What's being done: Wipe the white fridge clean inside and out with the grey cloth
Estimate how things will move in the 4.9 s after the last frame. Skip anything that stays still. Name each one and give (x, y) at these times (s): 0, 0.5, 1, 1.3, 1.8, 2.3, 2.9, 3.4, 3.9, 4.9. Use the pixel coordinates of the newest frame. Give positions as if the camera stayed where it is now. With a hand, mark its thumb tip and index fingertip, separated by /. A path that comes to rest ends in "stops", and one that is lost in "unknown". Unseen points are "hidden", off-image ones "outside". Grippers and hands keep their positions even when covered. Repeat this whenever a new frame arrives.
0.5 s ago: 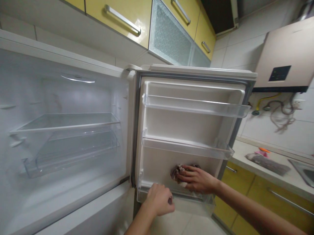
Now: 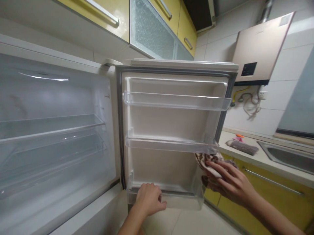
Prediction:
grey patterned cloth: (210, 166) (211, 173) (235, 144) (189, 148) (147, 149) (173, 147) (210, 148) (141, 147) (155, 147) (187, 145)
white fridge door: (173, 134) (173, 134) (174, 132) (175, 131) (174, 131) (176, 130) (176, 132) (175, 129) (178, 131) (179, 131)
left hand: (164, 203)/(159, 201) (166, 203)/(159, 201) (168, 201)/(160, 198) (169, 199)/(161, 197) (169, 200)/(160, 196) (170, 199)/(161, 192) (170, 199)/(161, 196) stops
right hand: (211, 180)/(205, 174) (207, 177)/(209, 169) (239, 143)/(230, 136) (175, 143)/(185, 140) (133, 149)/(146, 139) (157, 148)/(167, 141) (172, 152)/(177, 142) (125, 151)/(138, 139) unknown

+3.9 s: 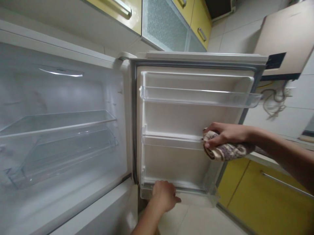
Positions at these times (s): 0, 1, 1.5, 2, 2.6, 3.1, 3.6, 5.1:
grey patterned cloth: (171, 146) (207, 146) (159, 146) (174, 147) (195, 149) (182, 147) (223, 145) (155, 156)
white fridge door: (190, 129) (192, 130) (191, 127) (190, 128) (186, 128) (187, 126) (183, 128) (188, 127)
left hand: (183, 200)/(174, 197) (182, 199)/(174, 195) (181, 201)/(171, 194) (180, 203)/(173, 195) (178, 204)/(170, 195) (178, 203)/(172, 195) (177, 199)/(172, 195) (179, 195)/(173, 192)

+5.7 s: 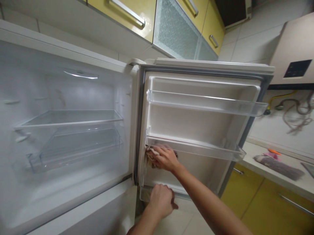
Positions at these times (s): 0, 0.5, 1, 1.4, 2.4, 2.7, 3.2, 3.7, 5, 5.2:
grey patterned cloth: (157, 157) (153, 173) (153, 174) (152, 171) (158, 165) (176, 165) (181, 165) (155, 156) (178, 162) (160, 162)
left hand: (178, 206)/(171, 200) (176, 207)/(171, 199) (175, 215)/(167, 207) (174, 215)/(168, 207) (172, 217)/(167, 208) (171, 217)/(167, 211) (176, 209)/(172, 205) (177, 209)/(170, 204) (167, 203)/(162, 197) (165, 200)/(161, 197)
right hand: (150, 160)/(149, 154) (151, 184)/(149, 182) (148, 181)/(148, 180) (146, 180)/(146, 178) (155, 167)/(154, 155) (173, 169)/(173, 155) (180, 164)/(182, 152) (148, 160)/(147, 148) (174, 166)/(170, 157) (155, 168)/(150, 160)

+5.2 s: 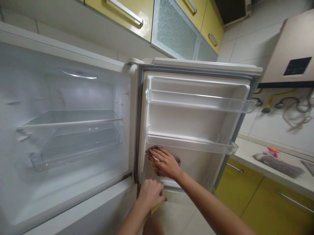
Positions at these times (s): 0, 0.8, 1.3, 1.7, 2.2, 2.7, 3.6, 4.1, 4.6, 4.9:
grey patterned cloth: (159, 161) (198, 162) (178, 157) (157, 156) (162, 171) (192, 159) (222, 164) (177, 194) (121, 216) (115, 221)
white fridge door: (191, 131) (188, 130) (188, 129) (190, 130) (191, 127) (190, 125) (189, 126) (200, 132) stops
left hand: (164, 198)/(160, 195) (166, 198)/(161, 193) (167, 196)/(163, 192) (167, 197)/(161, 192) (167, 196)/(161, 190) (167, 196)/(162, 189) (167, 196)/(162, 190) (165, 191)/(165, 178) (117, 194)/(111, 190) (120, 204)/(109, 200)
right hand: (154, 166)/(150, 159) (196, 163)/(189, 155) (175, 155)/(171, 146) (150, 157)/(148, 148) (158, 181)/(154, 176) (191, 163)/(182, 160) (237, 156)/(234, 157) (186, 173)/(182, 172) (139, 215)/(139, 196) (132, 232)/(143, 190)

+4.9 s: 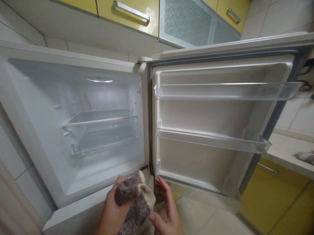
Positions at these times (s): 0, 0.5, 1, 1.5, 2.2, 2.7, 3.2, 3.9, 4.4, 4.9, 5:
grey patterned cloth: (135, 201) (143, 210) (138, 212) (140, 217) (139, 223) (136, 222) (143, 210) (131, 216) (172, 211) (296, 129) (227, 125)
white fridge door: (215, 125) (215, 125) (215, 125) (215, 125) (215, 125) (215, 125) (215, 125) (215, 125) (215, 125) (208, 125) (207, 125)
left hand: (137, 188)/(129, 184) (142, 201)/(143, 203) (132, 219)/(134, 222) (123, 225)/(127, 215) outside/(119, 227) (119, 217)/(109, 218) (126, 204)/(134, 197) (123, 209)/(112, 188) (163, 193)/(158, 191) (165, 137)/(164, 127) (163, 135)/(164, 128)
right hand: (149, 213)/(157, 179) (153, 212)/(149, 201) (146, 220)/(145, 217) (148, 206)/(152, 207) (157, 194)/(159, 207) (158, 184)/(161, 196) (156, 176)/(155, 169) (144, 221)/(144, 191) outside/(175, 204) (261, 140)/(254, 132) (227, 141)/(230, 137)

